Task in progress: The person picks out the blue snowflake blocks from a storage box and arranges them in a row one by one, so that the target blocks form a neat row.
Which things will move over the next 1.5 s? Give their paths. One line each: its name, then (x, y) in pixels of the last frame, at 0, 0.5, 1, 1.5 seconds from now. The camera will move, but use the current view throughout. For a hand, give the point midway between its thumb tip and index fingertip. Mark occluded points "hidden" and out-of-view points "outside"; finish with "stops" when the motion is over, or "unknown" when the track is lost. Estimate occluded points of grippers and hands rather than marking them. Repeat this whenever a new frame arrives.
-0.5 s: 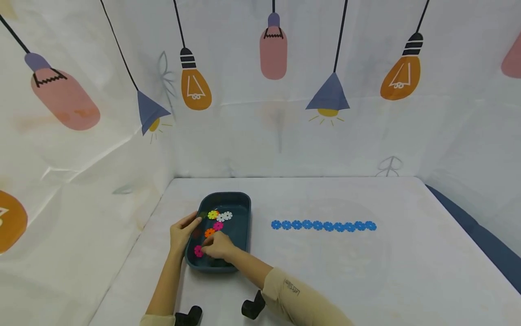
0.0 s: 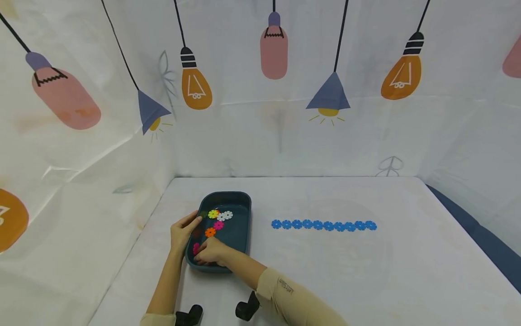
pink snowflake block: (196, 248) (198, 239) (200, 245) (211, 230)
right hand: (192, 262) (192, 248) (196, 244) (212, 230)

